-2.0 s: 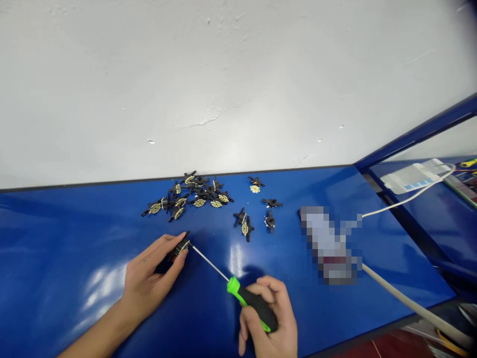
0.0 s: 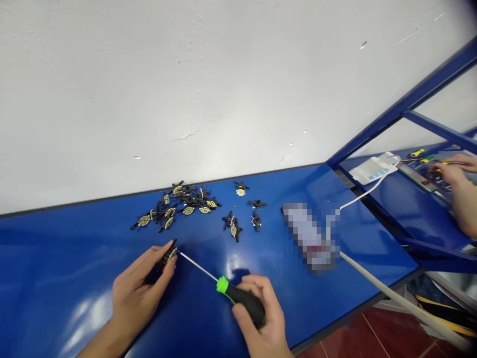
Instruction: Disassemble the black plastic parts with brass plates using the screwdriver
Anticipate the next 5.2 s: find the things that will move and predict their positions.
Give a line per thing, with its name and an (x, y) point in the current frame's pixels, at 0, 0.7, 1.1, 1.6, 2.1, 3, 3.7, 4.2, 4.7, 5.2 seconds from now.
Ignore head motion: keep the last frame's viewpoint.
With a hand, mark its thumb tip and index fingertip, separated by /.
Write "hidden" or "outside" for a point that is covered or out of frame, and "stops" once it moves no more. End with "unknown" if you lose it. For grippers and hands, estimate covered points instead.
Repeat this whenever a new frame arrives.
green and black screwdriver: (228, 289) (228, 295) (229, 294) (258, 293) (263, 297) (269, 292) (262, 295) (256, 298) (249, 306) (256, 295)
black plastic part with brass plate: (170, 255) (164, 263) (165, 260) (185, 249) (183, 241) (180, 228) stops
black plastic part with brass plate: (228, 220) (228, 220) (228, 220) (228, 220) (228, 220) (206, 237) (207, 246) stops
brass plate: hidden hidden hidden hidden hidden (209, 239) (204, 250) (203, 251) (207, 249) hidden
left hand: (172, 258)/(172, 244) (171, 261)/(178, 247) (172, 261)/(179, 246) (185, 252)/(195, 241) (208, 233)/(221, 218) (206, 238)/(213, 237) (208, 235)/(206, 253) (209, 237)/(204, 255) (209, 237)/(204, 255) (209, 244)/(205, 258)
right hand: (234, 301)/(240, 287) (226, 309)/(232, 298) (229, 309)/(230, 302) (258, 305)/(261, 293) (265, 310)/(267, 298) (270, 306)/(273, 290) unknown

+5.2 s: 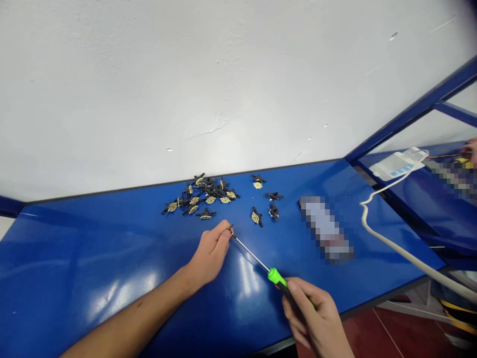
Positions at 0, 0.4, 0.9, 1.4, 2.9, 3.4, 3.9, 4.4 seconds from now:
left hand: (232, 230)/(228, 242) (234, 232)/(230, 245) (233, 230)/(230, 243) (232, 230)/(231, 244) (228, 220)/(229, 235) stops
right hand: (286, 283)/(277, 287) (296, 283)/(284, 281) (296, 280)/(309, 261) (302, 284)/(296, 268) (278, 289)/(275, 280) (285, 293)/(295, 279) (289, 297)/(295, 274) (291, 288)/(300, 266)

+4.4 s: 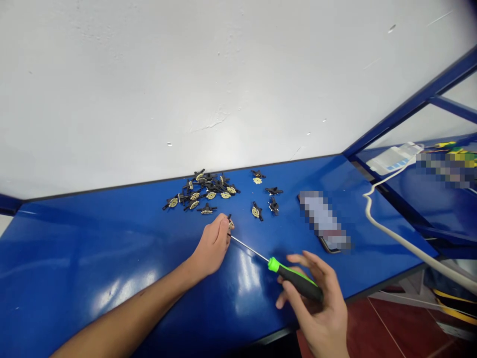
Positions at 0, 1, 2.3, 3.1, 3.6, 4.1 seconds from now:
green and black screwdriver: (279, 268) (270, 271) (271, 268) (276, 265) (264, 281) (269, 254)
right hand: (291, 278)/(299, 257) (274, 272)/(286, 254) (287, 265)/(280, 263) (279, 271)/(291, 255) (268, 269)/(277, 259) (264, 254)/(266, 248)

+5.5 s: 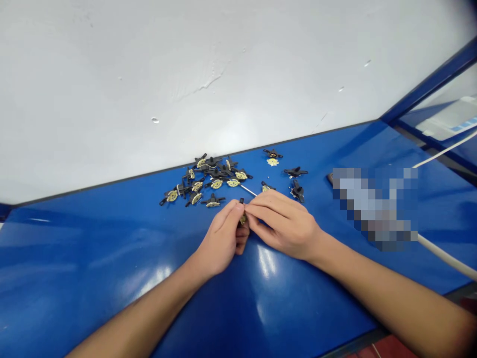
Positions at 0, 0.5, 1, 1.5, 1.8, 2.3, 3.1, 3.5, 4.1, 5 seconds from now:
green and black screwdriver: (250, 191) (250, 191) (250, 191) (250, 191) (250, 191) (250, 191) (245, 217) (276, 215) (271, 207) (274, 208)
black plastic part with brass plate: (243, 214) (247, 218) (245, 213) (241, 209) (244, 212) (222, 205) (205, 254) (202, 253) (220, 277) (220, 279)
brass plate: (243, 218) (247, 222) (245, 216) (237, 212) (232, 210) (222, 206) (205, 259) (202, 257) (222, 276) (252, 223)
left hand: (245, 201)/(240, 220) (250, 204)/(245, 229) (246, 201)/(244, 224) (245, 202)/(243, 221) (248, 203)/(242, 219) (228, 190)/(226, 207) (206, 239)/(211, 256) (203, 237)/(210, 259) (224, 256)/(232, 286) (227, 256)/(232, 282)
right hand: (251, 216)/(244, 216) (257, 220)/(250, 222) (258, 222)/(251, 225) (253, 229)/(245, 231) (252, 229)/(245, 231) (244, 250)/(239, 253) (257, 234)/(255, 227) (272, 217)/(271, 213) (264, 216)/(259, 202) (256, 219)/(259, 222)

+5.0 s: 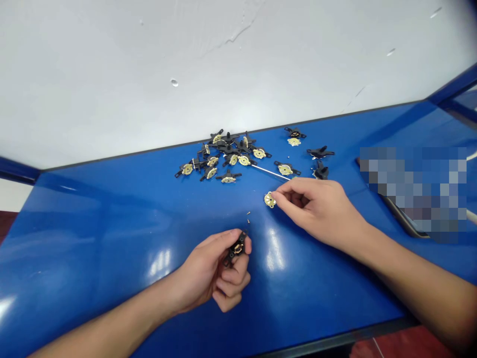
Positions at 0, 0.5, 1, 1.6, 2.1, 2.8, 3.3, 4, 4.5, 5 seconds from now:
black plastic part with brass plate: (236, 250) (238, 251) (238, 256) (240, 261) (238, 251) (238, 246) (239, 248) (248, 240) stops
left hand: (244, 229)/(248, 253) (243, 231)/(271, 259) (248, 234)/(271, 256) (250, 237)/(280, 262) (243, 233)/(270, 251) (240, 228)/(264, 247) (241, 229)/(271, 243) (248, 242)/(269, 238) (244, 232)/(255, 226) (245, 234)/(255, 229)
right hand: (275, 196)/(277, 201) (252, 255)/(241, 248) (250, 262)/(248, 261) (252, 262)/(254, 263) (251, 257)/(249, 255) (265, 234)/(266, 236) (252, 256)/(248, 250) (254, 250)/(252, 247) (257, 241)/(248, 239) (256, 250)/(249, 247)

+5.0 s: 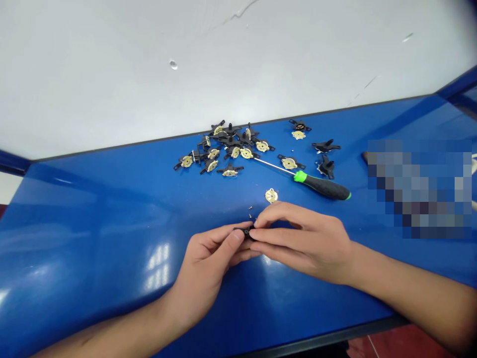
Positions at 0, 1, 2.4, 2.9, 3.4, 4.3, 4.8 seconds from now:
black plastic part with brass plate: (248, 234) (253, 247) (257, 241) (242, 226) (242, 219) (233, 216) (239, 221)
left hand: (247, 230)/(257, 224) (252, 236)/(266, 248) (256, 253)/(268, 235) (239, 230)/(245, 217) (239, 230)/(247, 216) (235, 215)/(239, 212) (241, 228)/(245, 223)
right hand: (259, 245)/(252, 243) (266, 264)/(258, 259) unknown

